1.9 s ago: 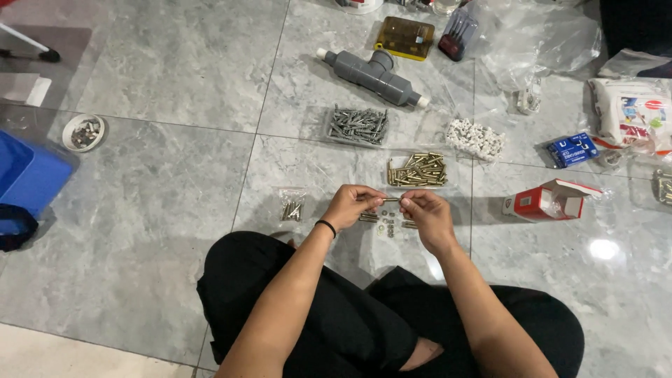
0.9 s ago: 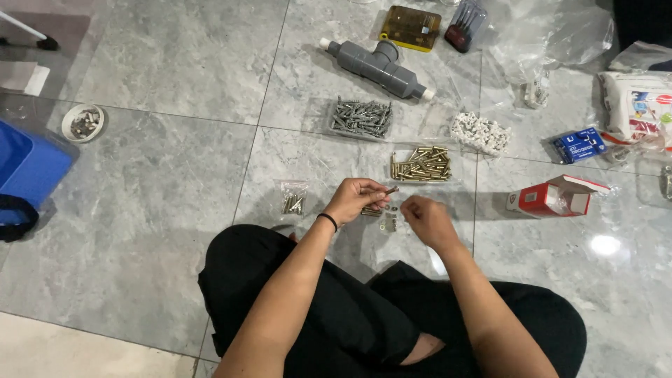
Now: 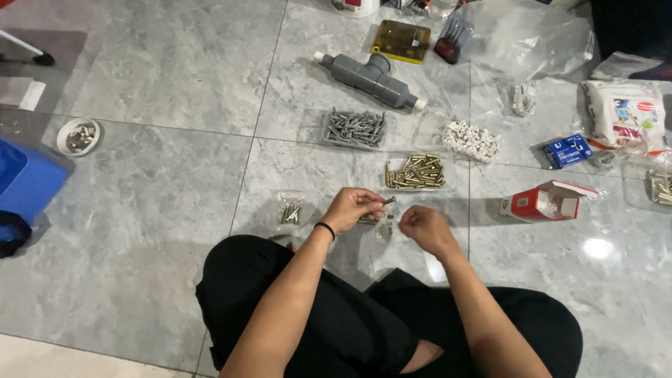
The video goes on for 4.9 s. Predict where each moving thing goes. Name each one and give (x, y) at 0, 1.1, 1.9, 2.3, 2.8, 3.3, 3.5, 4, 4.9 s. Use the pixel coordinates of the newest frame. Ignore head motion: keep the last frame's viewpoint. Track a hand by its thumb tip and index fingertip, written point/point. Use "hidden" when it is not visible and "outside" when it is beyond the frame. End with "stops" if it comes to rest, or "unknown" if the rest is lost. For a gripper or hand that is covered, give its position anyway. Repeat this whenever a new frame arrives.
metal anchor bolt with brass sleeve: (387, 201) (393, 208) (393, 206) (392, 208) (392, 207) (391, 208) (392, 208) (393, 211) (389, 216)
small metal nut: (401, 222) (403, 209) (402, 205) (402, 207) (401, 207) (401, 207) hidden hidden hidden
right hand: (403, 229)/(405, 225) (404, 214)/(403, 206) (405, 212)/(403, 200) (405, 210)/(401, 205) (401, 212)/(401, 204) (400, 213)/(398, 204) (400, 208)/(399, 212) (401, 207)/(400, 212) (389, 225)/(388, 225)

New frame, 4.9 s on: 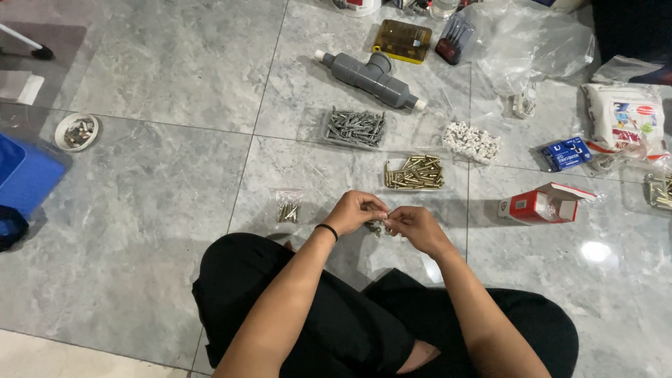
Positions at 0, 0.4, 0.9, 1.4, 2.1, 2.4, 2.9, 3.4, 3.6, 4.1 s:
metal anchor bolt with brass sleeve: (388, 215) (435, 215) (430, 233) stops
silver threaded bolt: hidden hidden hidden hidden hidden hidden (366, 219) (380, 218) (374, 192) (387, 204)
left hand: (384, 214)/(386, 209) (377, 202)/(379, 199) (376, 204)/(380, 202) (374, 207)/(377, 203) (367, 209)/(371, 208) (364, 212)/(366, 213) (355, 221)/(357, 220) (369, 220)/(366, 218) (368, 191)/(372, 200) (380, 203)/(377, 208)
right hand: (387, 224)/(387, 224) (434, 218)/(438, 219) (447, 238)/(440, 237) (435, 220)/(446, 231) (415, 214)/(415, 218) (414, 215)/(414, 219) (416, 215)/(414, 218) (416, 217)/(414, 218) (414, 220)/(412, 217) (415, 227)/(411, 223)

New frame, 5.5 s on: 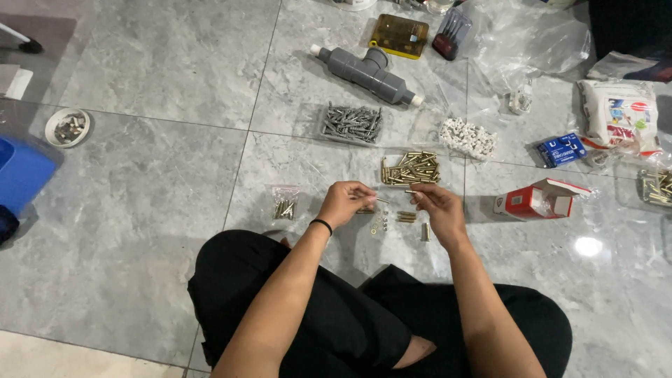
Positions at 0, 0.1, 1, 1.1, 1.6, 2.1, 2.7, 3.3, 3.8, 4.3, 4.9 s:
brass anchor sleeve: (412, 191) (405, 194) (395, 198) (388, 203) (383, 193) (379, 189) (381, 191) (381, 193) (383, 195) (387, 206) (387, 206)
right hand: (416, 195)/(414, 188) (412, 199)/(414, 187) (403, 202)/(406, 192) (392, 209)/(395, 199) (387, 215)/(390, 193) (376, 238)/(370, 227) (371, 237)/(373, 231) (397, 198)/(397, 193) (395, 197)/(394, 190) (400, 205)/(397, 199) (396, 207)/(395, 201)

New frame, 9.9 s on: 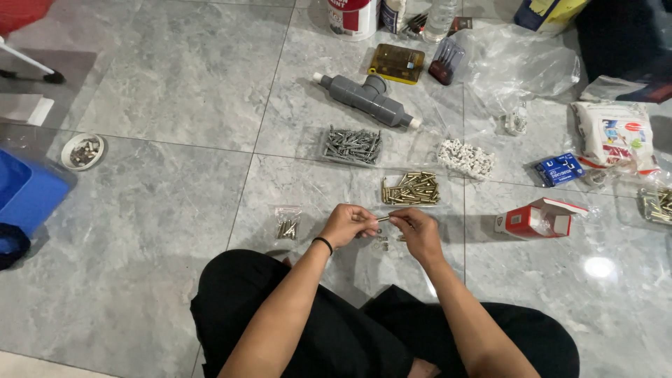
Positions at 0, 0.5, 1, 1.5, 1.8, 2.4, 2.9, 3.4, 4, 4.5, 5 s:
silver threaded bolt: (382, 218) (383, 218) (381, 218) (380, 219) (381, 223) (384, 226) (384, 230) (431, 243) (436, 252) stops
brass anchor sleeve: (383, 218) (384, 218) (382, 218) (381, 218) (382, 223) (385, 226) (409, 235) (431, 244) (436, 253) stops
left hand: (374, 223)/(375, 220) (374, 222)/(374, 220) (372, 223)/(372, 221) (371, 219)/(372, 222) (371, 218)/(375, 231) (381, 226)/(372, 235) (380, 228)/(378, 233) (363, 217)/(366, 224) (362, 218)/(365, 224) (359, 233)/(361, 231) (359, 232)/(359, 231)
right hand: (391, 221)/(391, 215) (396, 217)/(392, 210) (396, 220)/(394, 211) (392, 220)/(389, 224) (385, 227)/(383, 219) (393, 217)/(387, 226) (390, 234)/(389, 234) (434, 249)/(436, 251) (454, 268)/(455, 261) (424, 226)/(424, 226) (418, 226)/(415, 224)

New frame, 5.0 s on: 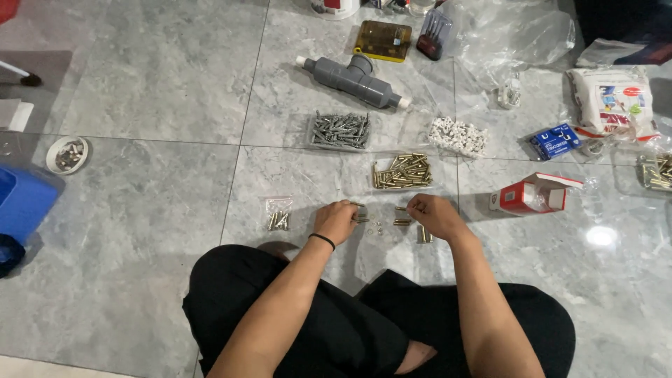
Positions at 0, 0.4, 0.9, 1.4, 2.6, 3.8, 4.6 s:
silver threaded bolt: (358, 205) (375, 215) (376, 208) (371, 204) (376, 202) (377, 202) (365, 193)
brass anchor sleeve: (402, 208) (402, 208) (402, 208) (400, 210) (398, 197) (390, 202) (369, 193)
left hand: (352, 223)/(353, 221) (370, 217)/(368, 215) (367, 206)/(368, 203) (364, 202)/(365, 200) (368, 205)/(368, 201) (370, 206)/(369, 200) (363, 195)/(362, 190)
right hand: (412, 213)/(410, 211) (411, 215)/(410, 213) (409, 215)/(409, 213) (407, 222)/(405, 218) (402, 205)/(402, 199) (396, 204)/(395, 196) (383, 222)/(383, 211)

